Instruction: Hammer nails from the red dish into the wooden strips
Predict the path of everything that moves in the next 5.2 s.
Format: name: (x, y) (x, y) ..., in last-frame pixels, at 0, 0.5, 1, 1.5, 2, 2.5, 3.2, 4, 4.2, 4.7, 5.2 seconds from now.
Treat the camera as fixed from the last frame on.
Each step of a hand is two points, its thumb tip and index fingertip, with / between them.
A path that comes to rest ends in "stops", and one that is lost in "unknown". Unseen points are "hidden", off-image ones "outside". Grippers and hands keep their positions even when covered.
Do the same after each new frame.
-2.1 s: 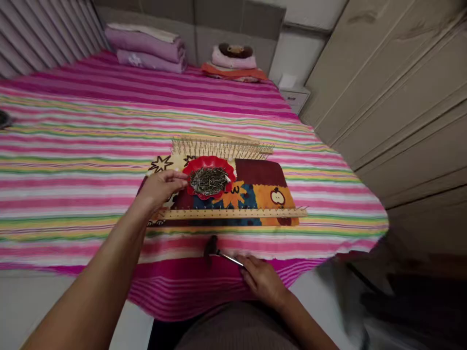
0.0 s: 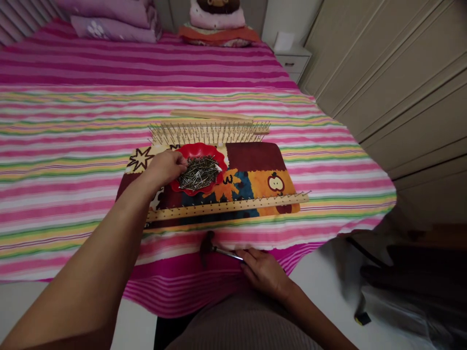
claw hammer: (226, 253) (227, 253) (228, 253) (227, 253) (227, 253) (225, 261) (163, 233) (220, 250) (236, 255) stops
small steel nail: hidden (192, 177) (143, 192) (126, 230) (145, 220) (150, 217) (151, 217) (154, 215) hidden hidden hidden
left hand: (188, 171)/(187, 170) (198, 179)/(192, 182) (144, 195)/(138, 185) (126, 235)/(125, 226) (145, 220)/(140, 220) (152, 217)/(151, 217) (154, 219)/(157, 222) (154, 220)/(153, 217) (150, 220)/(147, 216) (178, 183)/(179, 184) (180, 180)/(178, 184)
right hand: (243, 264)/(234, 251) (244, 263)/(234, 251) (243, 264)/(233, 251) (242, 263)/(233, 252) (243, 264)/(233, 252) (241, 274)/(229, 261) (180, 251)/(164, 231) (236, 269)/(222, 248) (250, 270)/(237, 253) stops

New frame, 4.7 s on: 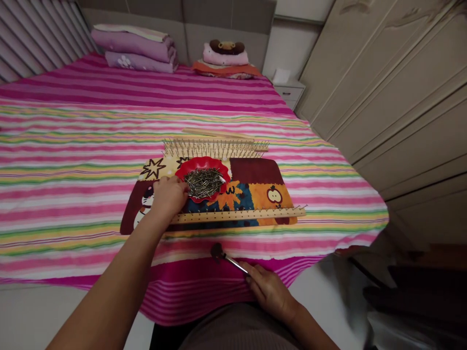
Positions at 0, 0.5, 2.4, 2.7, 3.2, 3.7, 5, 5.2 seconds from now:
claw hammer: (233, 262) (234, 262) (233, 264) (233, 265) (234, 265) (233, 265) (199, 232) (187, 235)
small steel nail: hidden hidden (129, 214) (139, 215) (137, 220) (162, 220) (170, 219) (167, 219)
left hand: (186, 191)/(187, 192) (188, 188)/(185, 192) (135, 216)/(130, 216) (145, 217)/(140, 214) (137, 219)/(130, 220) (164, 222)/(162, 220) (170, 222)/(174, 224) (170, 222)/(175, 227)
right hand: (250, 277)/(237, 261) (249, 278)/(237, 262) (247, 280)/(236, 264) (247, 280)/(237, 264) (247, 279)/(236, 264) (248, 280)/(237, 265) (212, 257)/(203, 236) (201, 254)/(189, 235)

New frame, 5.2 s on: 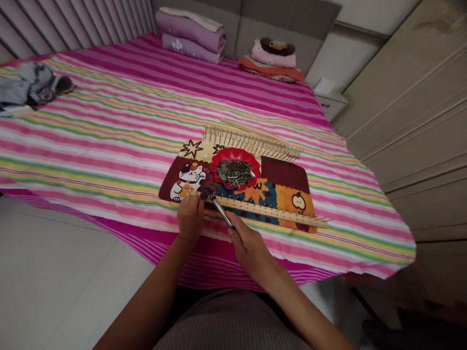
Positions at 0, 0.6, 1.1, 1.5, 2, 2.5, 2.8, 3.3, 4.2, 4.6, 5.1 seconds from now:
claw hammer: (222, 211) (230, 208) (257, 253) (256, 251) (255, 250) (256, 250) (255, 251) stops
perforated wooden strip: (252, 208) (250, 207) (257, 204) (262, 202) (262, 202) (262, 202) (262, 202) (262, 202) (262, 202) (262, 205) (260, 206)
small steel nail: hidden hidden hidden hidden hidden (230, 173) (225, 171) (209, 177) (205, 195) stops
left hand: (202, 198)/(204, 203) (202, 198)/(203, 203) (207, 196)/(206, 193) (229, 180)/(232, 185) (227, 181)/(226, 183) (233, 174)/(228, 175) (227, 170)/(225, 169) (209, 178)/(205, 172) (207, 197)/(202, 195) stops
right hand: (232, 230)/(223, 211) (243, 240)/(235, 212) (267, 269)/(258, 252) (266, 268)/(257, 251) (266, 268)/(257, 251) (266, 268)/(257, 250) (265, 268)/(256, 251) stops

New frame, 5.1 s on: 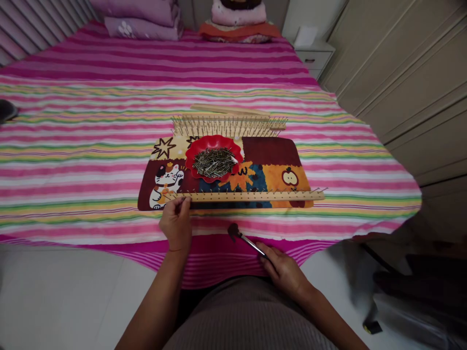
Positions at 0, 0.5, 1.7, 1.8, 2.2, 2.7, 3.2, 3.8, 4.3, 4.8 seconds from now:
claw hammer: (250, 243) (249, 243) (202, 208) (200, 203) (218, 207) (255, 243) (254, 245) (253, 242) stops
perforated wooden strip: (242, 196) (242, 197) (240, 199) (240, 199) (240, 198) (233, 197) (219, 200) stops
left hand: (186, 197)/(183, 199) (187, 197)/(184, 199) (189, 199)/(193, 201) (189, 199)/(192, 200) (189, 199)/(192, 201) (181, 197)/(183, 197) (169, 202)/(165, 201) (197, 178)/(198, 176) (216, 171)/(215, 163) (196, 159)/(203, 157)
right hand: (264, 257)/(253, 243) (263, 258)/(253, 244) (220, 228)/(205, 207) (219, 227)/(204, 202) (234, 235)/(220, 206) (267, 264)/(256, 243) (262, 259)/(253, 243) stops

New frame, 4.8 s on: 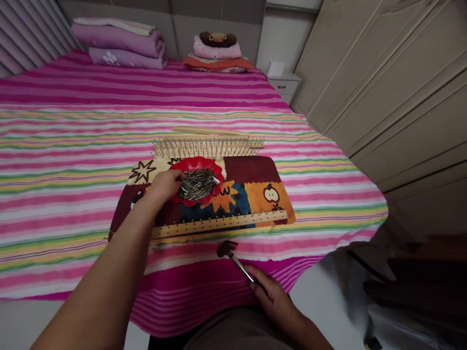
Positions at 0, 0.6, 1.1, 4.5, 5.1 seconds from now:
left hand: (178, 183)/(186, 179) (198, 187)/(196, 185) (198, 185)/(193, 182) (197, 181)/(187, 188) (206, 187)/(206, 180)

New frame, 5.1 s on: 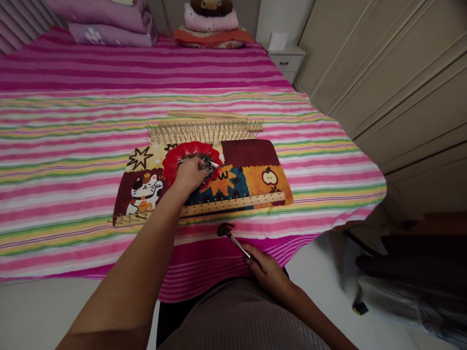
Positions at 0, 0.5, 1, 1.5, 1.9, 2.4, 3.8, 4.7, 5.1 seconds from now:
small steel nail: hidden hidden hidden hidden hidden (190, 173) (186, 175) (141, 220) (144, 217)
left hand: (203, 171)/(204, 164) (194, 176)/(197, 172) (193, 181)/(196, 172) (193, 176)/(188, 168) (188, 175)/(185, 167) (189, 178)/(190, 175) (190, 175)/(185, 176) (144, 222)/(141, 222) (146, 219)/(144, 218)

